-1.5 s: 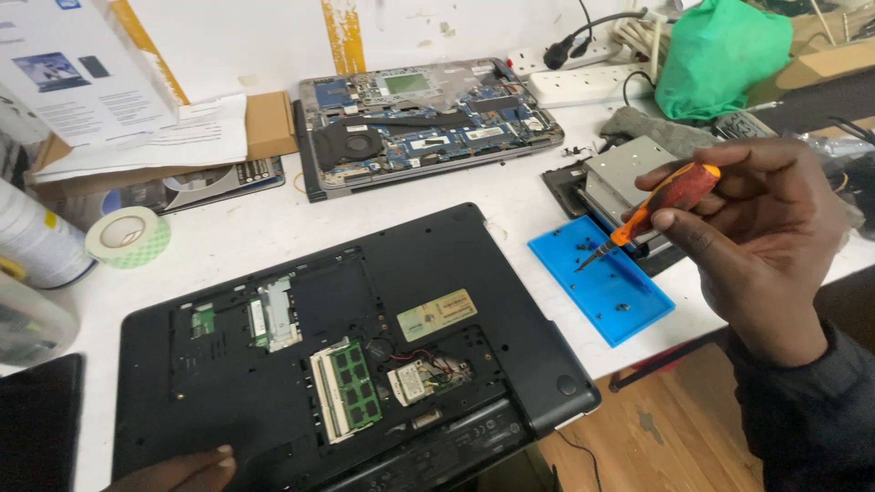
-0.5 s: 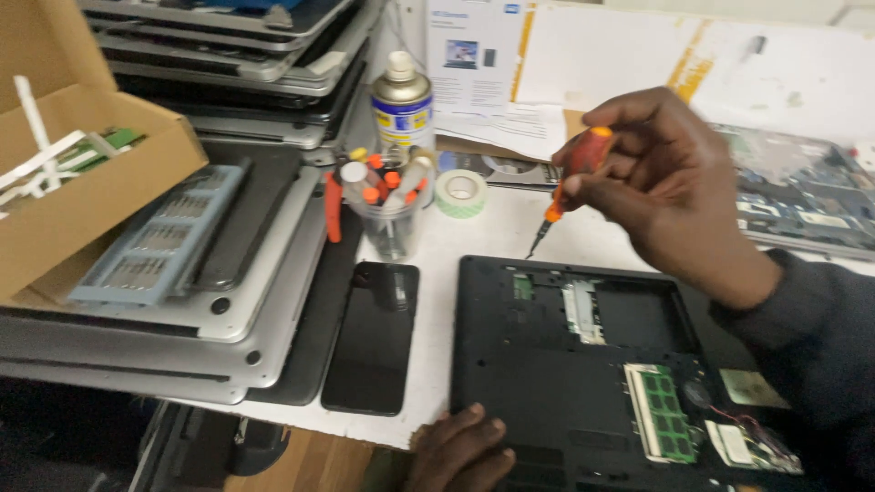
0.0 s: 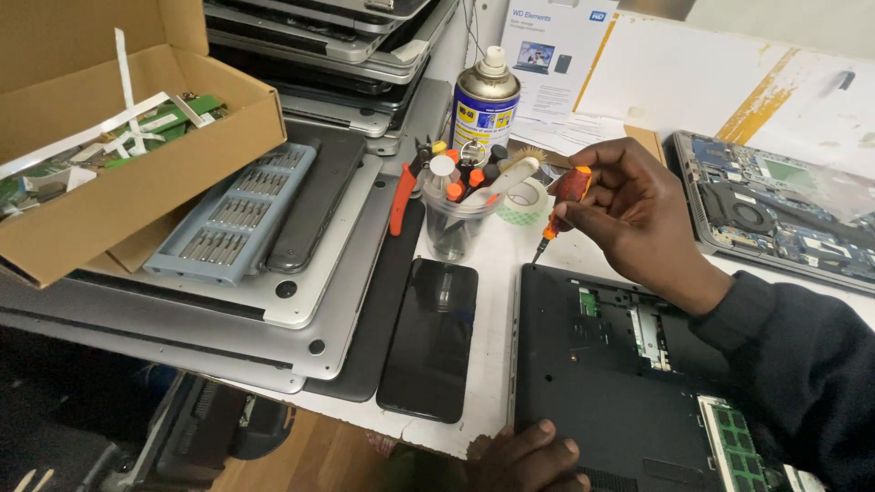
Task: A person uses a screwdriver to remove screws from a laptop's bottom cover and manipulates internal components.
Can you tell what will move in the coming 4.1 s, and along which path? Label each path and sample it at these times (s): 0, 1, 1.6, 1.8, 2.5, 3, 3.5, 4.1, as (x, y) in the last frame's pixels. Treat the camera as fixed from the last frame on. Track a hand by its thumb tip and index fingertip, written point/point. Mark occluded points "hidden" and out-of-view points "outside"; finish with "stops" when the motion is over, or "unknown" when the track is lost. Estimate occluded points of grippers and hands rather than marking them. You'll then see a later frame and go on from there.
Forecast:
orange and red screwdriver: (563, 209) (561, 220) (568, 219) (572, 218) (583, 232) (588, 235) (598, 242) (583, 239)
left hand: (593, 480)/outside (585, 478)/(582, 480) (569, 483)/(564, 453) (566, 474)/(563, 463) outside/(514, 468) outside outside outside
right hand: (564, 208)/(574, 173) (553, 230)/(571, 187) (558, 226)/(575, 183) (562, 230)/(577, 190) (580, 224)/(578, 205) (592, 214)/(588, 207) (602, 228)/(588, 207) (584, 218)/(578, 198)

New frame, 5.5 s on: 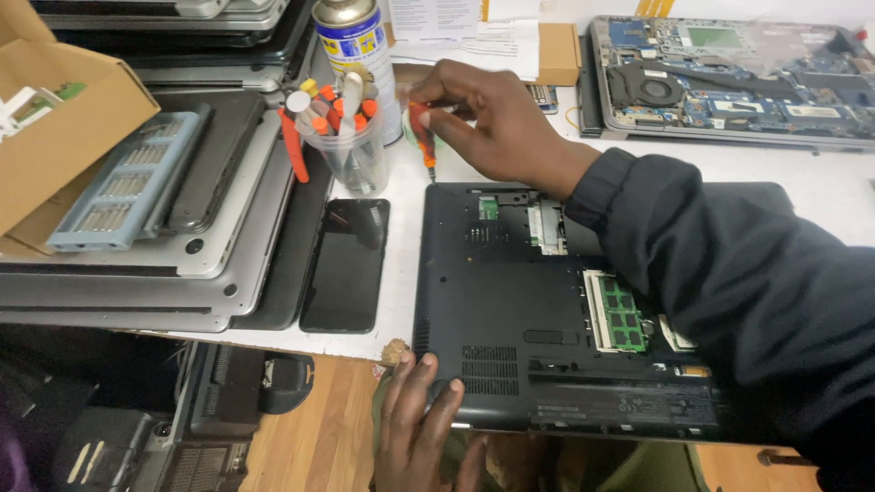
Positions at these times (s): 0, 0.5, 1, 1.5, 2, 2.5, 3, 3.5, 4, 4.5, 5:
orange and red screwdriver: (424, 137) (430, 133) (435, 136) (422, 137) (438, 135) (438, 135) (444, 132) (450, 136) (431, 136) (442, 129) (440, 134)
right hand: (425, 116)/(416, 101) (414, 136)/(427, 102) (412, 128)/(440, 111) (425, 118)/(411, 112) (412, 145)/(427, 102) (418, 123)/(421, 100) (434, 118)/(423, 91) (415, 133)/(451, 120) (425, 126)/(419, 109) (412, 141)/(443, 114) (417, 131)/(445, 108)

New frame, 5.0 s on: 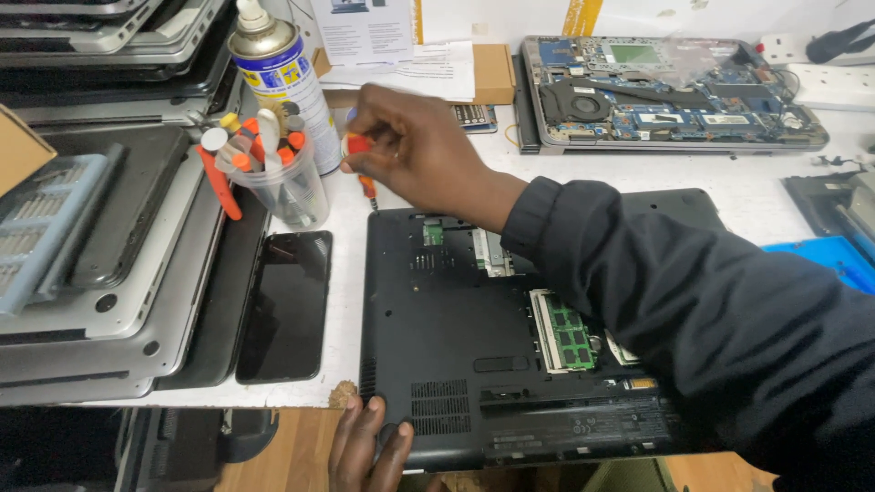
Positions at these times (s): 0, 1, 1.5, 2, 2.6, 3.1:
orange and red screwdriver: (364, 168) (366, 167) (347, 179) stops
right hand: (340, 166)/(365, 142) (337, 175)/(374, 141) (333, 167)/(344, 155) (329, 176)/(357, 152) (326, 193)/(356, 154) (339, 174)/(349, 153)

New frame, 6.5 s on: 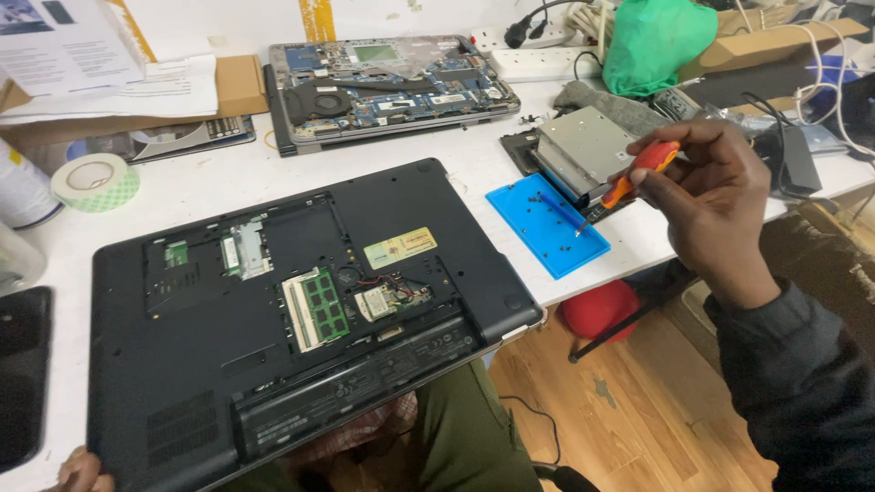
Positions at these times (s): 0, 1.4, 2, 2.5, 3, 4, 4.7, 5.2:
orange and red screwdriver: (630, 180) outside outside outside outside outside outside outside
left hand: (56, 481)/(57, 488) outside outside outside outside outside outside outside
right hand: (634, 173)/(661, 141) outside outside outside outside outside outside outside

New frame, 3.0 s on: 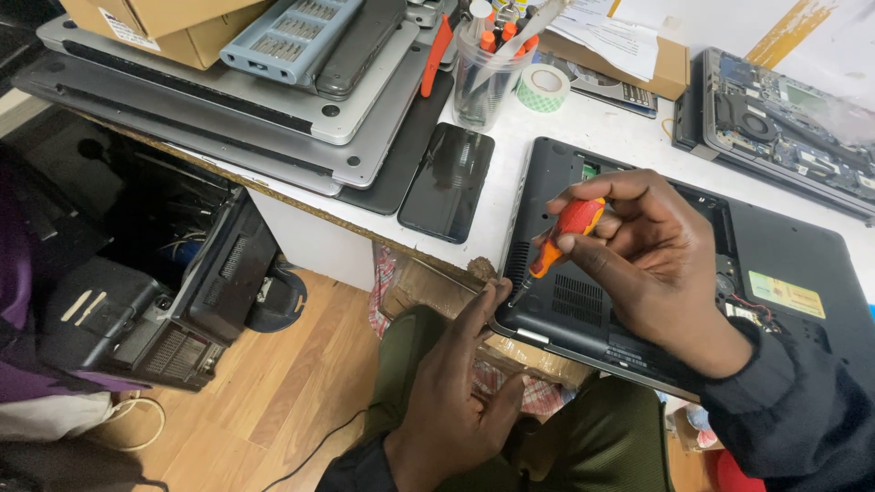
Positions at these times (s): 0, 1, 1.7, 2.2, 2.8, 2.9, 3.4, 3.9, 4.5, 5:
orange and red screwdriver: (562, 239) (553, 272) (592, 285) (622, 274) (619, 272) (618, 273) (623, 273) (671, 282) (634, 271) (583, 272)
left hand: (519, 373)/(490, 286) (530, 377)/(498, 285) (547, 302)/(549, 213) (533, 288)/(534, 213) (550, 311)/(552, 214) (543, 291)/(542, 210) (561, 319)/(563, 214) (508, 288)/(511, 215) (518, 293)/(514, 234) (538, 297)/(555, 232)
right hand: (564, 242)/(573, 198) (577, 281)/(564, 246) (587, 272)/(608, 265) (624, 295)/(595, 255) (601, 290)/(618, 256) (633, 272)/(611, 251) (600, 279)/(628, 258) (682, 282)/(664, 251) (630, 296)/(629, 259) (569, 288)/(590, 268)

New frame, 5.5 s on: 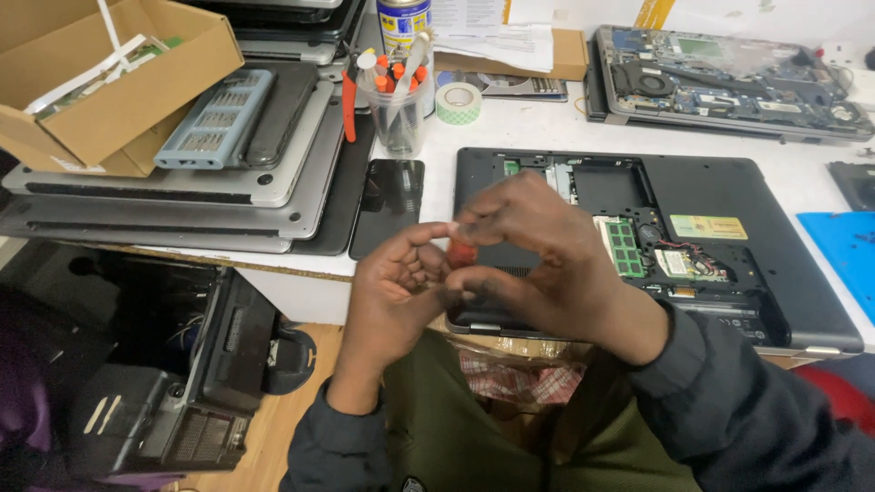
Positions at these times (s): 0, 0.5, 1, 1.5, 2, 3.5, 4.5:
orange and red screwdriver: (459, 260) (457, 272) (466, 261) (471, 264) (455, 263) (437, 292) (423, 287)
left hand: (465, 282)/(453, 232) (465, 297)/(457, 225) (465, 291)/(458, 280) (462, 288)/(463, 258) (467, 291)/(464, 272) (461, 338)/(467, 274) (460, 344)/(468, 277)
right hand: (448, 291)/(459, 243) (455, 282)/(468, 256) (466, 279)/(465, 253) (470, 269)/(471, 242) (446, 288)/(467, 254) (451, 282)/(462, 279) (438, 295)/(436, 263)

